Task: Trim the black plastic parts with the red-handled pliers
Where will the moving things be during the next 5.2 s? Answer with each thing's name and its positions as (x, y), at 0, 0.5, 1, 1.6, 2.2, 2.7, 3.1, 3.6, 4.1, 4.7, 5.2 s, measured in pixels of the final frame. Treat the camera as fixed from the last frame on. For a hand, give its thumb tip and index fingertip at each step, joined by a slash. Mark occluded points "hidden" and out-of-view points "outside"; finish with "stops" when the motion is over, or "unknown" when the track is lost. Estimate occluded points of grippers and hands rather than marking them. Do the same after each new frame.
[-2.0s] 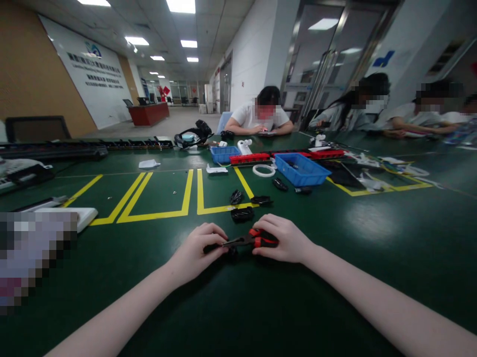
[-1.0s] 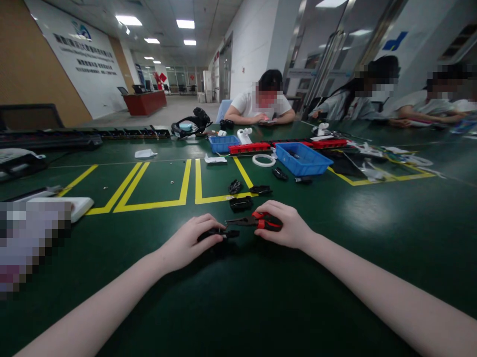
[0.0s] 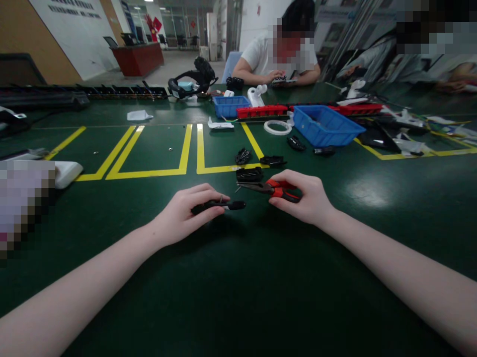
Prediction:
red-handled pliers: (273, 189) (272, 192) (269, 196) (269, 195) (268, 196) (269, 195) (267, 197) (266, 199) (265, 196) (262, 191) (271, 174)
left hand: (222, 204)/(229, 201) (218, 210)/(229, 198) (222, 210)/(229, 199) (221, 209)/(228, 197) (220, 209)/(229, 197) (220, 209)/(226, 200) (220, 208)/(225, 202) (219, 207)/(223, 201) (218, 204)/(222, 199) (217, 209)/(221, 203) (217, 206)/(220, 205)
right hand: (267, 198)/(270, 185) (270, 201)/(270, 189) (268, 204)/(269, 191) (270, 202)/(270, 190) (268, 204)/(268, 191) (269, 203)/(268, 191) (267, 205)/(267, 192) (266, 207)/(266, 193) (266, 204)/(266, 190) (263, 200)/(266, 185) (251, 214)/(242, 206)

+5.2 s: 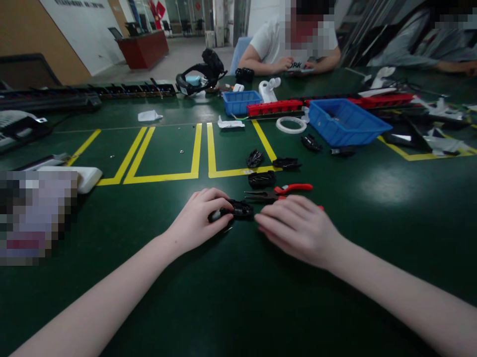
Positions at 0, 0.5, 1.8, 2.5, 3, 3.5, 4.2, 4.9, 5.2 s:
red-handled pliers: (277, 195) (277, 195) (277, 195) (277, 195) (277, 195) (277, 195) (277, 195) (280, 197) (280, 206)
right hand: (264, 224)/(255, 216) (232, 239)/(229, 237) (246, 209)/(240, 212) (246, 212)/(243, 214) (244, 210)/(244, 216) (243, 212)/(246, 216) (249, 217)/(244, 202) (281, 207)/(283, 190) (281, 214)/(283, 197)

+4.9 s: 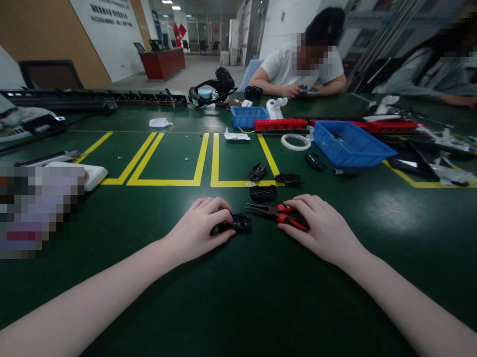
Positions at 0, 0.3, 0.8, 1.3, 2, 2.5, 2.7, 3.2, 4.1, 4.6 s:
red-handled pliers: (279, 213) (279, 222) (279, 224) (277, 229) stops
left hand: (230, 230)/(230, 226) (232, 231)/(233, 224) (231, 230)/(240, 223) (230, 229)/(238, 227) (231, 230)/(238, 226) (231, 230)/(237, 222) (231, 230)/(238, 222) (231, 229)/(237, 222) (229, 226)/(237, 206) (235, 230)/(227, 216)
right hand: (280, 223)/(284, 206) (280, 231)/(283, 213) (281, 235)/(281, 212) (280, 241)/(276, 215) (280, 242)/(275, 218) stops

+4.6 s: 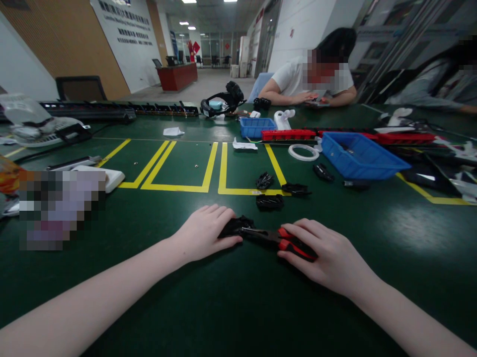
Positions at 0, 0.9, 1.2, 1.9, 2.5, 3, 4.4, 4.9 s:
left hand: (240, 237)/(233, 224) (241, 233)/(223, 228) (241, 233)/(223, 227) (241, 234)/(223, 228) (240, 234)/(223, 228) (240, 233)/(223, 227) (238, 233)/(239, 213) (238, 231)/(241, 214)

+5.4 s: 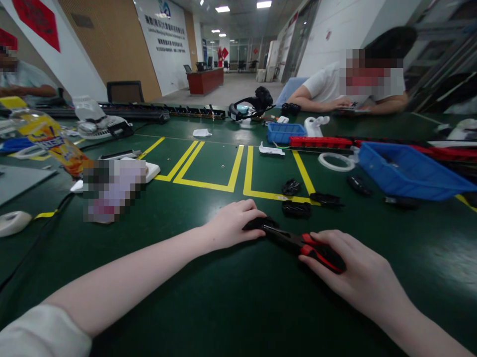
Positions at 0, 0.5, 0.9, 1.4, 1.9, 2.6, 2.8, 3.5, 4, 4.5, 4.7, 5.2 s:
red-handled pliers: (305, 245) (306, 246) (305, 244) (314, 243) (316, 240) (307, 252) stops
black plastic part: (261, 225) (261, 226) (262, 226) (265, 228) (267, 234) (265, 243) stops
left hand: (263, 233)/(268, 217) (262, 234)/(268, 218) (263, 234)/(269, 218) (262, 234)/(268, 221) (257, 225)/(266, 231) (269, 263)/(271, 238) (269, 262)/(270, 238) (268, 262)/(275, 237) (268, 262)/(273, 238) stops
right hand: (306, 257)/(309, 239) (307, 257)/(312, 239) (306, 254)/(312, 237) (313, 254)/(319, 229) (314, 250)/(317, 228) (308, 262)/(309, 239) (308, 262)/(309, 239) (309, 263)/(309, 243) (307, 265)/(307, 244) (309, 263)/(310, 242) (307, 264)/(307, 243) (308, 264)/(308, 238)

